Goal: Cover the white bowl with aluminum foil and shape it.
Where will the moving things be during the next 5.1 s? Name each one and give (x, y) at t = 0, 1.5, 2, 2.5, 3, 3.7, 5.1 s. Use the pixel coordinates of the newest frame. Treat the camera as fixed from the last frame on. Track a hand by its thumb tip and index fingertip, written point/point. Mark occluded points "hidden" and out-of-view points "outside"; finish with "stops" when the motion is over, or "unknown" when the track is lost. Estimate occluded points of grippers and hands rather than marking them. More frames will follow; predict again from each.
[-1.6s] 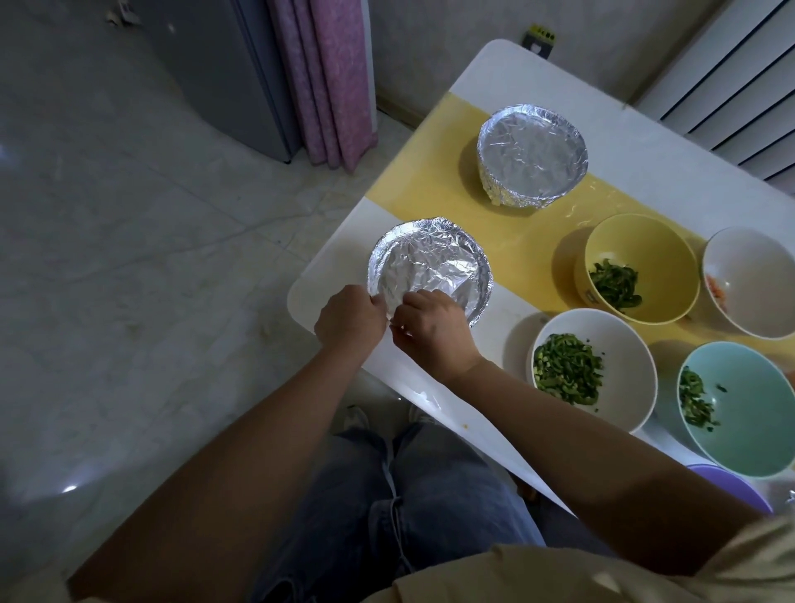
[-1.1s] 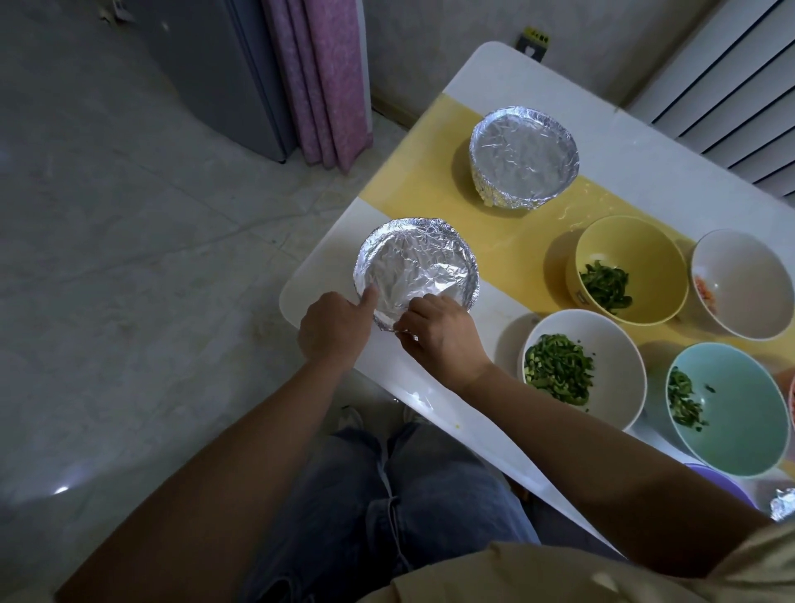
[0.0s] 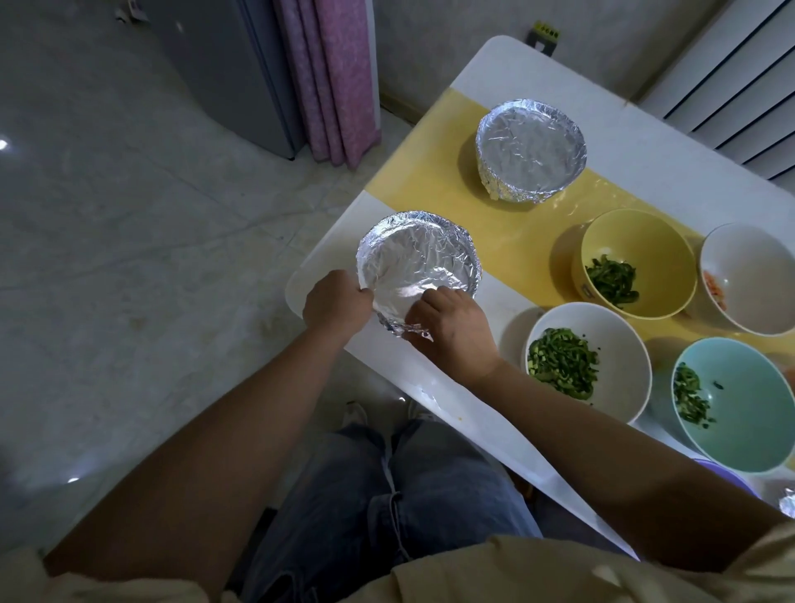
foil-covered bowl: (419, 270) (415, 264) (413, 264) (413, 260) (414, 260) (412, 259) (402, 261)
left hand: (364, 296)/(362, 310) (375, 311)/(385, 318) (370, 303)/(373, 309) (380, 295)/(383, 321) (381, 296)/(370, 309) (376, 303)/(384, 309) (362, 300)/(368, 315)
right hand: (408, 330)/(418, 320) (401, 314)/(408, 326) (410, 327)/(414, 321) (404, 316)/(410, 323) (389, 314)/(397, 316) (398, 308)/(404, 322) (403, 317)/(404, 319)

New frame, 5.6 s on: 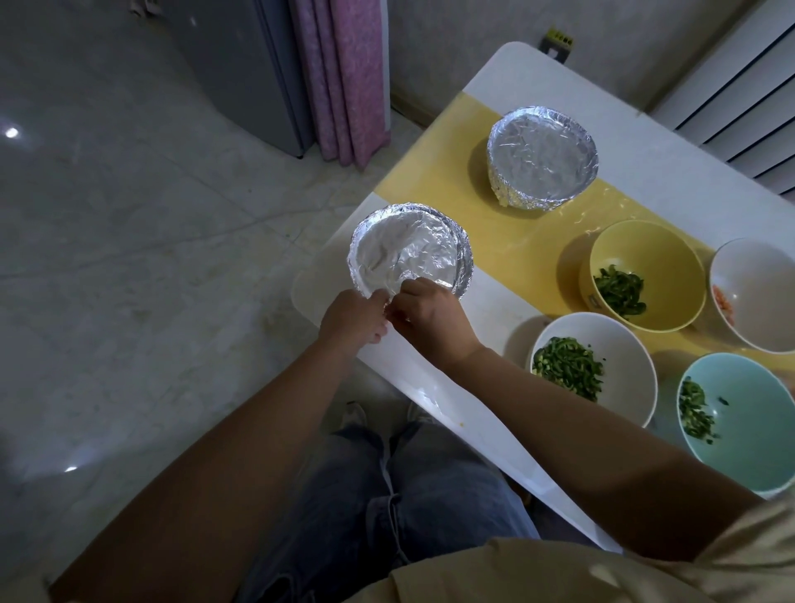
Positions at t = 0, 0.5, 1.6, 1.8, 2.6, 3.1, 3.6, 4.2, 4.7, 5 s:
foil-covered bowl: (410, 257) (408, 262) (407, 263) (405, 262) (412, 268) (419, 269) (418, 267) (408, 266) (417, 269) (423, 275)
left hand: (380, 299)/(385, 319) (370, 300)/(370, 316) (360, 294)/(367, 313) (378, 309)/(373, 318) (363, 290)/(371, 307) (376, 303)/(381, 321) (379, 312)/(378, 325) (372, 287)/(367, 311) (368, 293)/(363, 313) (375, 290)/(366, 318)
right hand: (396, 304)/(401, 319) (407, 320)/(411, 315) (418, 322)/(416, 319) (408, 325)/(407, 325) (393, 346)/(398, 320) (412, 331)/(411, 334) (403, 331)/(404, 329) (413, 321)/(412, 328) (396, 331)/(394, 332) (384, 317)/(395, 311)

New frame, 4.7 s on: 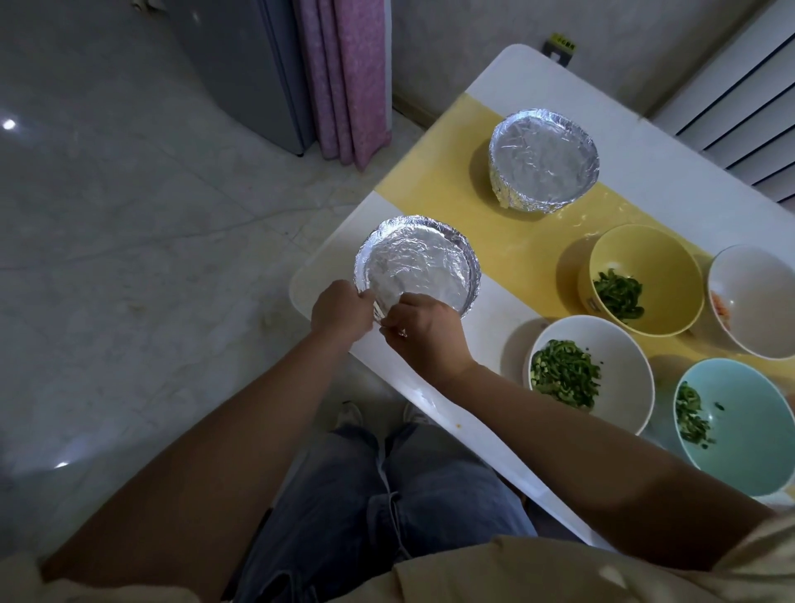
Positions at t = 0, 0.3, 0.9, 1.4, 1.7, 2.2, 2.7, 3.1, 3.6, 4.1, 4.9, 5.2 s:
foil-covered bowl: (417, 269) (425, 274) (424, 275) (428, 265) (428, 263) (431, 259) (422, 247) (400, 234) (398, 236) (396, 236) (392, 242) (394, 224)
left hand: (367, 292)/(362, 312) (374, 290)/(364, 317) (364, 257)/(379, 251) (390, 237)/(391, 260) (397, 237)/(404, 236) (405, 232)/(409, 246) (382, 225)/(377, 248) (342, 237)/(355, 258) (343, 246)/(350, 264) (345, 244)/(353, 265) (346, 251)/(353, 246) (350, 247)/(360, 242)
right hand: (395, 330)/(393, 332) (383, 316)/(395, 310) (465, 255)/(450, 253) (456, 239)/(440, 250) (455, 232)/(448, 220) (444, 236)/(429, 230) (464, 226)/(463, 214) (453, 253)/(447, 236) (457, 269)/(450, 244) (459, 265)/(439, 264) (421, 296)/(420, 301) (431, 271)/(435, 287)

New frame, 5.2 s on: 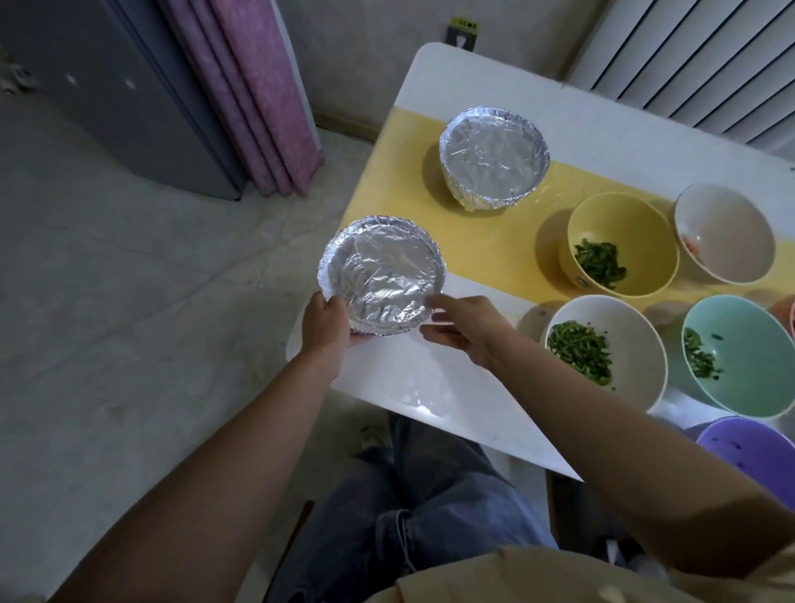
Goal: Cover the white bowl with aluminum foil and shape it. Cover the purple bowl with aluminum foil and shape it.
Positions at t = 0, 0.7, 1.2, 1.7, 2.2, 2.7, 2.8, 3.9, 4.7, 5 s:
foil-covered bowl: (381, 275) (385, 153) (443, 123) (468, 112) stops
foil-covered bowl: (494, 158) (497, 153) (564, 139) (574, 138) (579, 137) (587, 129) (583, 132) (580, 142) stops
white bowl of chopped greens: (606, 354) (606, 354) (606, 354) (606, 354) (606, 354) (606, 354) (606, 354) (594, 356) (501, 345) (500, 344)
left hand: (336, 300)/(344, 291) (365, 192)/(363, 179) (423, 156)/(419, 152) (451, 151)/(447, 138) (483, 155)/(483, 172) (480, 159)/(491, 159) (479, 158)/(487, 159) (547, 328)/(550, 320) (480, 312)/(482, 278) (669, 396)/(666, 400)
right hand: (424, 300)/(431, 312) (484, 195)/(486, 189) (537, 176)/(544, 182) (549, 182)/(550, 171) (555, 179)/(555, 168) (558, 174)/(560, 159) (557, 175)/(559, 162) (660, 329)/(655, 312) (613, 355)/(601, 336) (766, 421)/(748, 400)

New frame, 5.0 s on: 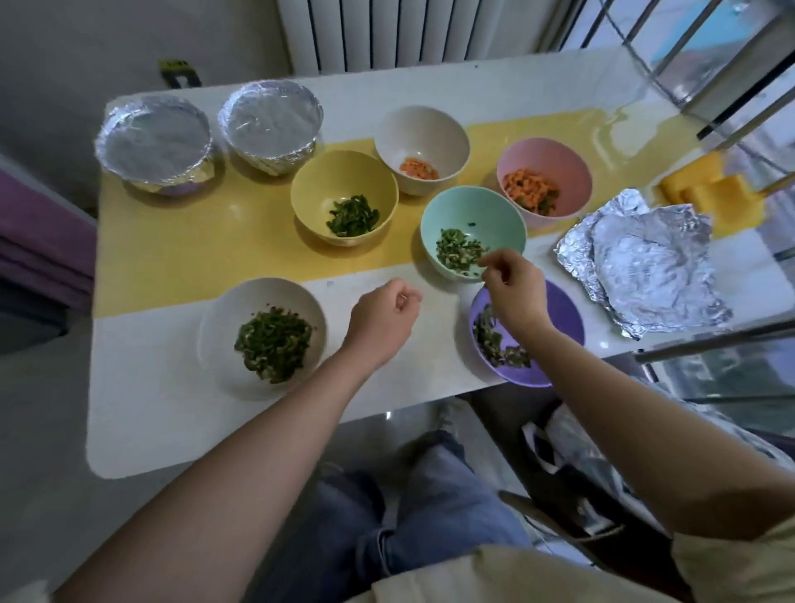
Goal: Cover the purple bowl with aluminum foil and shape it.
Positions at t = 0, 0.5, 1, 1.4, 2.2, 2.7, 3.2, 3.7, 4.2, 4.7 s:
white bowl of chopped greens: (263, 337) (263, 337) (256, 339) (198, 330) (180, 346) stops
purple bowl of chopped greens: (527, 331) (514, 338) (412, 329) (348, 311) (338, 295) stops
crinkled aluminum foil sheet: (658, 269) (658, 269) (658, 269) (658, 269) (658, 269) (657, 264) (646, 258) (619, 272) (625, 261) (520, 218)
crinkled aluminum foil sheet: (586, 246) (586, 246) (586, 246) (586, 246) (586, 246) (586, 246) (541, 244) (599, 268) stops
left hand: (411, 297)/(418, 300) (456, 305)/(461, 320) (294, 347)/(328, 350) (246, 362)/(274, 347) (469, 357)/(476, 354) (525, 308)/(512, 302) (590, 264)/(597, 278) (586, 272)/(587, 272) (591, 245)/(580, 243) (460, 205)/(465, 216)
right hand: (495, 272)/(479, 263) (540, 326)/(534, 327) (454, 346)/(438, 342) (388, 341)/(379, 340) (516, 305)/(507, 315) (593, 302)/(588, 270) (605, 312)/(581, 283) (661, 280)/(670, 253) (675, 239)/(697, 253) (575, 190)/(582, 206)

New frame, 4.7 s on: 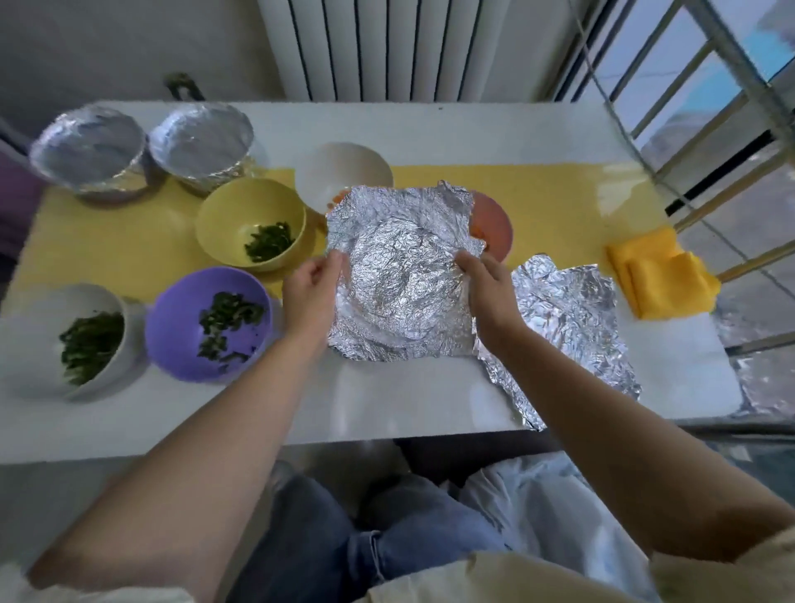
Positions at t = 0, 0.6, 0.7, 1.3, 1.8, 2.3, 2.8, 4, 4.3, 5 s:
crinkled aluminum foil sheet: (402, 272) (12, 330) outside (10, 348) outside outside (5, 347) (15, 353) outside (2, 338)
left hand: (335, 250)/(343, 262) outside outside outside outside outside outside outside outside outside
right hand: (454, 252)/(458, 270) (96, 274)/(150, 268) (80, 286)/(139, 274) (103, 300)/(102, 308) (70, 290)/(86, 306) (82, 276)/(96, 297) (107, 281)/(104, 306) (43, 282)/(81, 294) (35, 275)/(81, 287) (94, 266)/(110, 281)

